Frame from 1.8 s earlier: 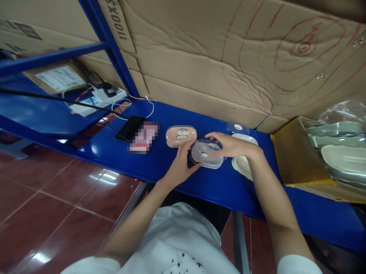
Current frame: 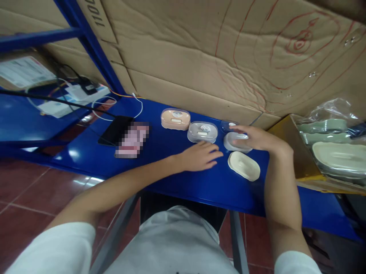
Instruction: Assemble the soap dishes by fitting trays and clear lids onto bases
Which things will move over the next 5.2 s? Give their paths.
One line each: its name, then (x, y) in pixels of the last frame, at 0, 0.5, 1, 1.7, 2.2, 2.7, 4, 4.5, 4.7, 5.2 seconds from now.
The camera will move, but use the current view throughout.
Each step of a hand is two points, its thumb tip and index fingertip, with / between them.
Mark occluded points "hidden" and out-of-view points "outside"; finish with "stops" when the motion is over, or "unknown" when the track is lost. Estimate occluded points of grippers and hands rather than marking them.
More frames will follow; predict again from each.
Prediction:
cream soap dish base: (244, 165) (237, 161) (219, 155) (218, 162) (219, 162) (220, 167) (218, 163) hidden hidden hidden
white slotted soap tray: (237, 142) (237, 142) (235, 145) (218, 152) (219, 152) (220, 156) (218, 154) stops
clear lid with round sticker: (231, 126) (231, 126) (231, 126) (231, 126) (232, 131) hidden (227, 143) (217, 150) stops
left hand: (212, 157)/(218, 152) (225, 171)/(230, 164) (208, 163)/(220, 146) (206, 163)/(213, 151) (206, 163)/(209, 152) (206, 164)/(211, 156) (207, 162)/(212, 148) (207, 162)/(213, 134) (207, 161)/(213, 133) (207, 161)/(213, 139)
right hand: (230, 142)/(224, 128) (233, 148)/(228, 130) (226, 150)/(225, 132) (216, 146)/(212, 130) (230, 141)/(231, 125) unknown

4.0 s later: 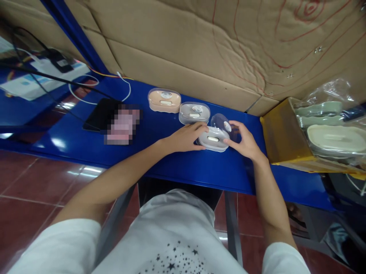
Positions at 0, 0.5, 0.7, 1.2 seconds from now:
clear lid with round sticker: (224, 127) (213, 135) stops
left hand: (203, 148)/(207, 133) (203, 148)/(209, 118) (203, 147)/(209, 117) (203, 147)/(209, 124)
right hand: (223, 142)/(228, 124) (217, 148)/(220, 128) (215, 148)/(217, 130) (214, 149)/(215, 130)

